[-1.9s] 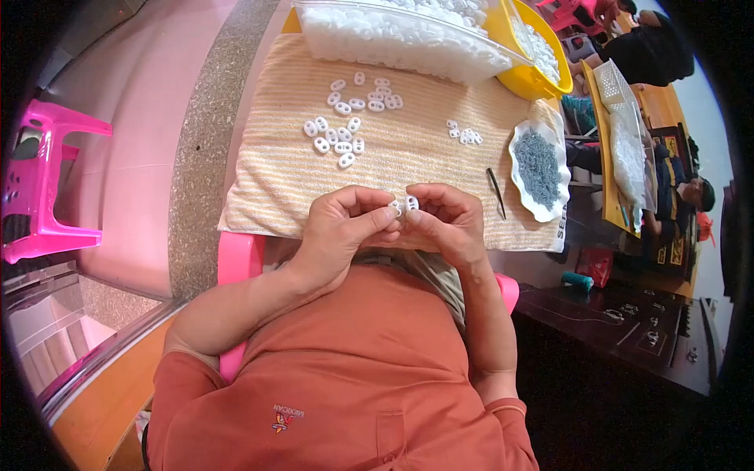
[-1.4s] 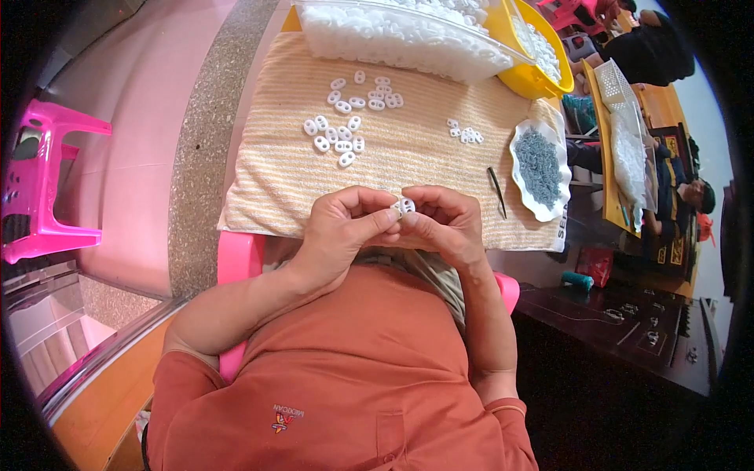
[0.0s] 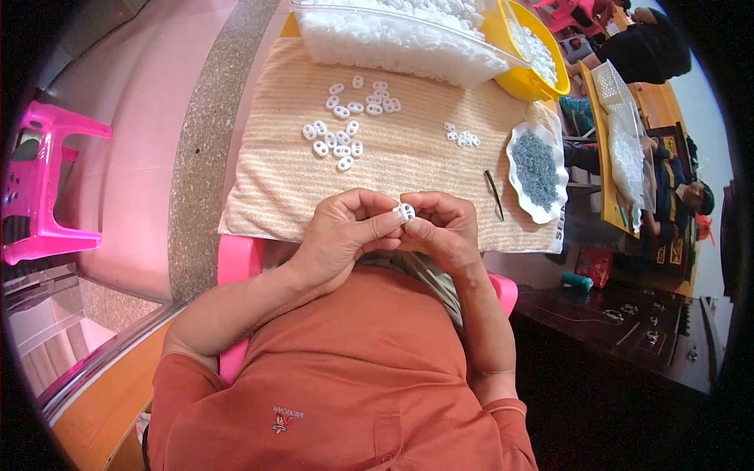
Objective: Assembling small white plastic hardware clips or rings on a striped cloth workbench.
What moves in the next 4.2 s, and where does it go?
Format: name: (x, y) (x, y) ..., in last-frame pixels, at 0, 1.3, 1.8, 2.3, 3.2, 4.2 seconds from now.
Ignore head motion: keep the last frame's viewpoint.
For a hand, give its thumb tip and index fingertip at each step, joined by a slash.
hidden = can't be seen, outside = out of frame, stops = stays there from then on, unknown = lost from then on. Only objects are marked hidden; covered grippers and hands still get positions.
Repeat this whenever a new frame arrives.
left hand: (391, 214)/(393, 206) (398, 229)/(388, 228) (396, 222)/(384, 225) (397, 224)/(388, 225) (402, 222)/(398, 225) (403, 222)/(399, 223)
right hand: (410, 223)/(402, 198) (405, 244)/(401, 212) (407, 238)/(407, 213) (553, 136)/(558, 128) (387, 136)/(372, 122) (456, 138)/(461, 133)

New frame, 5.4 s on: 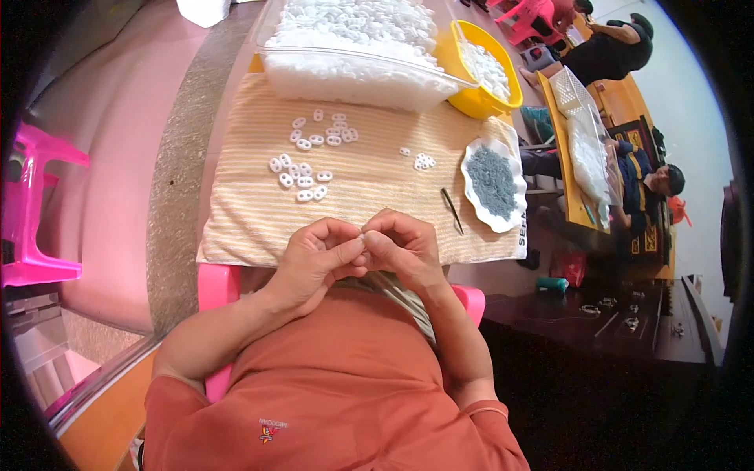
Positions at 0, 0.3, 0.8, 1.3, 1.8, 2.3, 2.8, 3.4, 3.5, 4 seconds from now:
small white plastic insert: (362, 239) (364, 243) (367, 249) (369, 253) (370, 253) (370, 253) (369, 253) (371, 255) (368, 254) hidden
tiny gray metal spring: hidden hidden hidden hidden hidden hidden (476, 197) (422, 204) stops
left hand: (357, 242)/(357, 234) (355, 245)/(355, 236) (359, 249)/(361, 237) (361, 252)/(363, 242) (361, 253)/(364, 243) (360, 251)/(362, 243) (358, 251)/(366, 241) stops
right hand: (372, 235)/(367, 237) (370, 243)/(364, 241) (415, 220)/(419, 215) (469, 202)/(475, 194) (469, 200)/(472, 200) (477, 199)/(480, 197) (479, 200)/(480, 199) (429, 207)/(432, 205) (426, 207)/(428, 205) (421, 209)/(425, 208)

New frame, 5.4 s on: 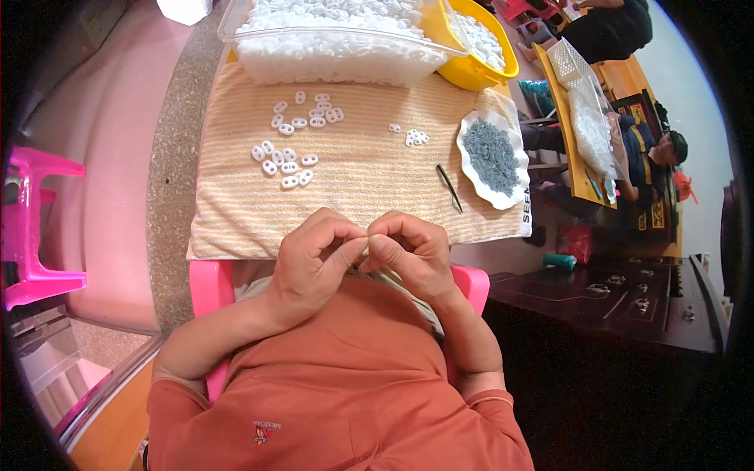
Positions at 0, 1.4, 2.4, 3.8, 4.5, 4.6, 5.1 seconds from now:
tiny gray metal spring: hidden (406, 201) (394, 207) (393, 211) (393, 213) (394, 213) (388, 211)
left hand: (363, 244)/(358, 238) (388, 202)/(394, 192) (383, 211)/(388, 200) stops
right hand: (374, 241)/(369, 241) (413, 203)/(407, 201) (401, 207)/(395, 209) (400, 211)/(393, 216) (405, 207)/(392, 214) (405, 207)/(393, 215) (394, 213)/(389, 215)

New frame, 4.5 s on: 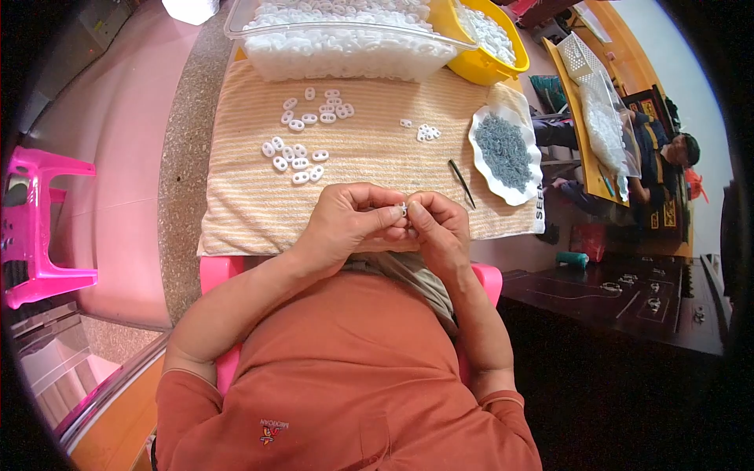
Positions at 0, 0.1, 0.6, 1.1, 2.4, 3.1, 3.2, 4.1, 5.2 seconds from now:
white oval two-hole plastic shell: (319, 154) (319, 154) (319, 154) (319, 154) (319, 154) (319, 154) (319, 154) (323, 160) (396, 167)
small white plastic insert: (403, 210) (403, 210) (397, 209) (398, 205) (398, 201) (398, 197) (397, 197) (403, 205) (384, 185)
left hand: (397, 210)/(402, 202) (397, 210)/(403, 203) (395, 211)/(400, 202) (395, 208)/(399, 199) (392, 203)/(398, 190) (388, 205)/(393, 188) (388, 205)/(393, 188) (394, 211)/(398, 198) (377, 190)/(380, 178)
right hand: (417, 203)/(404, 210) (417, 203)/(405, 211) (406, 209)/(401, 210) (409, 203)/(400, 205) (436, 184)/(420, 184) (338, 157)/(334, 147) (338, 157)/(333, 147) (331, 167)/(330, 153) (395, 172)/(388, 153)

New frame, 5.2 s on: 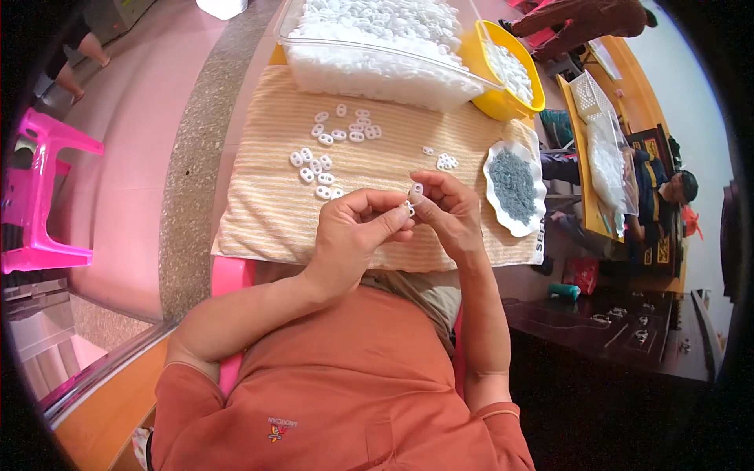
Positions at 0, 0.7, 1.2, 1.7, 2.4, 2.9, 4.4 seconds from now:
white oval two-hole plastic shell: (416, 192) (417, 203) (419, 203) (420, 205) (422, 208) (419, 212) (413, 224)
right hand: (416, 197)/(410, 177) (420, 212)/(415, 190) (421, 212)/(416, 189) (422, 215)/(417, 192) (423, 217)/(417, 195) (420, 220)/(415, 198) (414, 229)/(409, 206)

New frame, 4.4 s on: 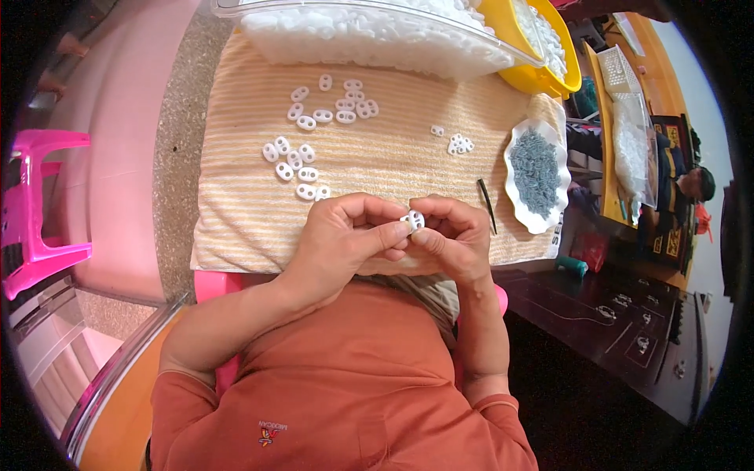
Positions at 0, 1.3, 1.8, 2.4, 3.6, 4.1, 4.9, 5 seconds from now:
white oval two-hole plastic shell: (416, 220) (415, 226) (417, 235) (415, 251) hidden hidden hidden hidden
small white plastic insert: (437, 131) (437, 131) (437, 131) (437, 131) (437, 131) (435, 155) (430, 200) (422, 214)
left hand: (403, 223)/(405, 215) (401, 230)/(401, 221) (410, 238)/(404, 230) (412, 255)/(401, 253) (419, 249)/(414, 248) (421, 255)/(415, 254) (407, 228)/(408, 228) (406, 224)/(408, 227)
right hand: (416, 235)/(412, 204) (413, 244)/(412, 215) (413, 254)/(414, 221) (406, 276)/(413, 241) (500, 119)/(502, 107) (442, 136)/(441, 130) (435, 200)/(440, 194) (427, 212)/(434, 207)

